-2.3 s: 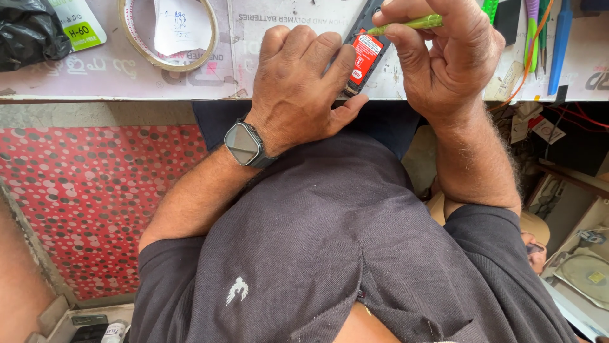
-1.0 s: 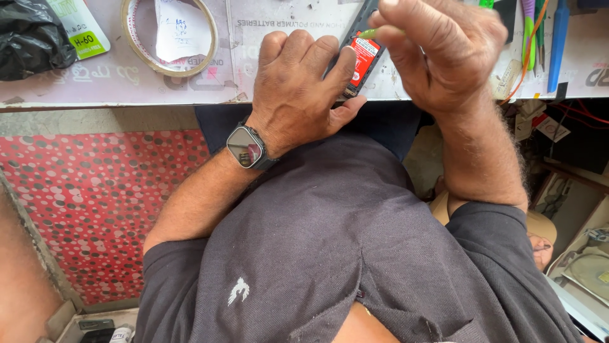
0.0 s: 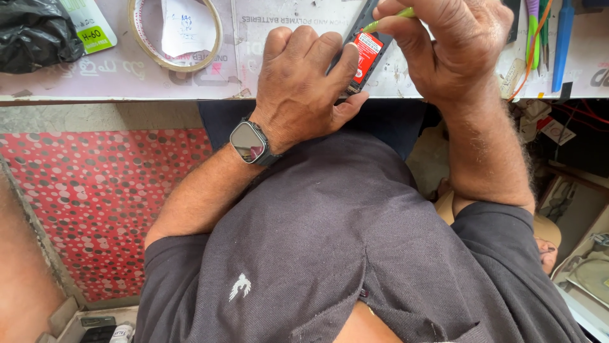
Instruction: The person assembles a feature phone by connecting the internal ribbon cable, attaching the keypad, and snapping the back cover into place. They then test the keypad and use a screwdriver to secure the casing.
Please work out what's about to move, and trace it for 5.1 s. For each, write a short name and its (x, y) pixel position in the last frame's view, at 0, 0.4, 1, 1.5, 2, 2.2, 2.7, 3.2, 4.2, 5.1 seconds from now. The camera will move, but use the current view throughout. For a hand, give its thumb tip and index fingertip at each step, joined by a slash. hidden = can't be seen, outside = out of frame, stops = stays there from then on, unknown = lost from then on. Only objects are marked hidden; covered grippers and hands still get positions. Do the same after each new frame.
lime green precision screwdriver: (403, 14) (397, 22) (397, 20) outside outside outside (398, 2) (396, 4) (477, 56) (439, 75)
left hand: (358, 94)/(346, 51) (357, 94)/(345, 51) (358, 93)/(346, 52) (305, 60)/(303, 55) (316, 36)/(305, 12) (328, 33)/(312, 7) (325, 35)/(322, 28) (325, 36)/(321, 35) (350, 97)/(353, 58) (347, 79)/(359, 41)
right hand: (389, 20)/outside (374, 27)/outside (373, 24)/(388, 3) outside outside outside (391, 9)/outside (389, 11)/outside (470, 62)/(541, 9) (421, 80)/(461, 45)

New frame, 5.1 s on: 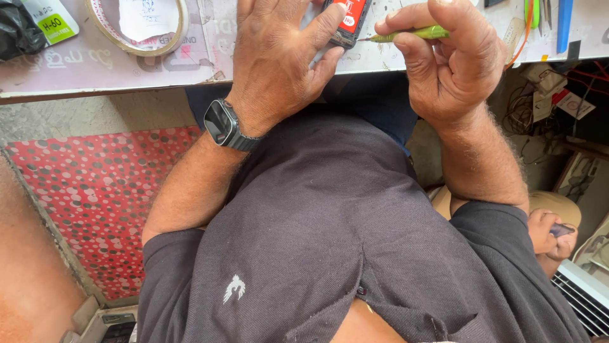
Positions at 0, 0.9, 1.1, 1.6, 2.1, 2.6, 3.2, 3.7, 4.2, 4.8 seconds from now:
black feature phone with red battery: (352, 10) (352, 8) (350, 7) (351, 6) (350, 5) (350, 5) (351, 1) outside outside outside
lime green precision screwdriver: (417, 35) (404, 33) (402, 38) (397, 30) (397, 28) (397, 27) (401, 33) (542, 12) (529, 0) outside
left hand: (329, 55)/(335, 11) (333, 55)/(335, 13) (334, 54)/(337, 13) (333, 55)/(336, 14) (335, 54)/(337, 13) (333, 54)/(335, 13) (334, 53)/(337, 16) (368, 13)/outside outside outside
right hand: (400, 44)/outside (376, 47)/outside (376, 47)/(401, 2) (383, 34)/(397, 1) (383, 31)/outside (378, 25)/outside (375, 32)/(393, 2) outside outside (366, 49)/(360, 37)

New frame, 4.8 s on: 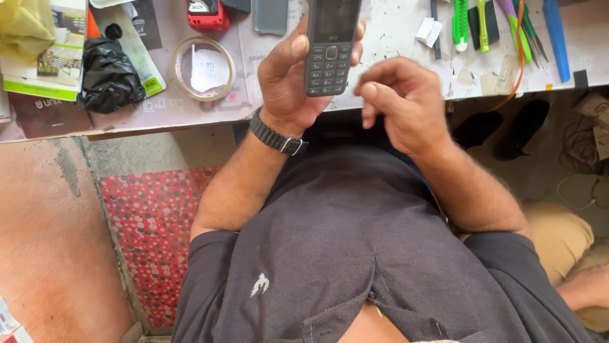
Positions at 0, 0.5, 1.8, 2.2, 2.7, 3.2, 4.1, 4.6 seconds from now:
black feature phone with red battery: (332, 38) (335, 57) (339, 53) (352, 48) (359, 49) (356, 53) (362, 46) (360, 51)
left hand: (296, 44)/(341, 17) (304, 66)/(344, 37) (311, 63)/(350, 31) (325, 45)/(344, 27) (336, 45)/(347, 31) (336, 46)/(346, 26) (350, 54)/(351, 28) (353, 78)/(353, 32)
right hand: (368, 88)/(364, 79) (356, 71)/(345, 70) (364, 71)/(348, 69) (372, 63)/(360, 53) (379, 60)/(367, 54) (377, 62)/(363, 55) (347, 83)/(386, 29) (341, 105)/(383, 37)

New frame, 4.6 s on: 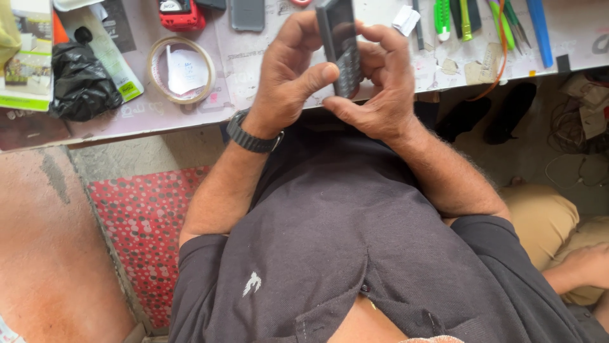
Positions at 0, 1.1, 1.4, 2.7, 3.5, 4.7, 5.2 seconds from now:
black feature phone with red battery: (340, 46) (343, 64) (348, 70) (347, 70) (328, 51) (313, 36) (314, 63)
left hand: (334, 74)/(332, 26) (316, 53)/(347, 49) (333, 65)/(345, 70) (330, 64)/(344, 68) (304, 52)/(317, 42) (317, 29)/(321, 20) (260, 26)/(351, 6)
right hand: (325, 102)/(362, 30) (398, 36)/(402, 26) (364, 46)/(360, 30) (373, 45)/(368, 36) (339, 71)/(335, 59) (340, 76)/(346, 62) (281, 101)/(287, 40)

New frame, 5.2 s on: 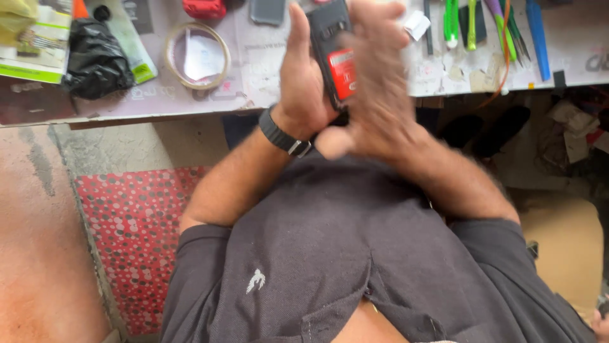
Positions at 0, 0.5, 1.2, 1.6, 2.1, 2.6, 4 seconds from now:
black feature phone with red battery: (335, 52) (350, 38) (340, 59) (328, 61) (400, 74) (335, 58) (353, 55)
left hand: (283, 15)/(371, 5) (322, 20)/(346, 3) (345, 40)/(350, 16) (339, 43)/(341, 27) (229, 28)/outside (287, 8)/(330, 25) (337, 62)/(356, 29)
right hand: (303, 83)/(317, 21) (366, 70)/(373, 34) (331, 104)/(347, 56) (329, 82)/(348, 46) (359, 60)/(370, 47) (337, 94)/(346, 43) (494, 32)/(481, 47)

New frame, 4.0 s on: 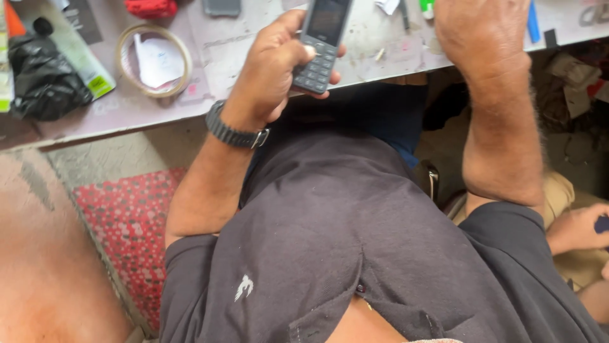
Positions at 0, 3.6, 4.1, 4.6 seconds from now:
black feature phone with red battery: (323, 40) (315, 38) (314, 38) (308, 25)
left hand: (305, 50)/(323, 9) (316, 65)/(307, 28) (315, 62)/(305, 27) (275, 37)/(305, 15)

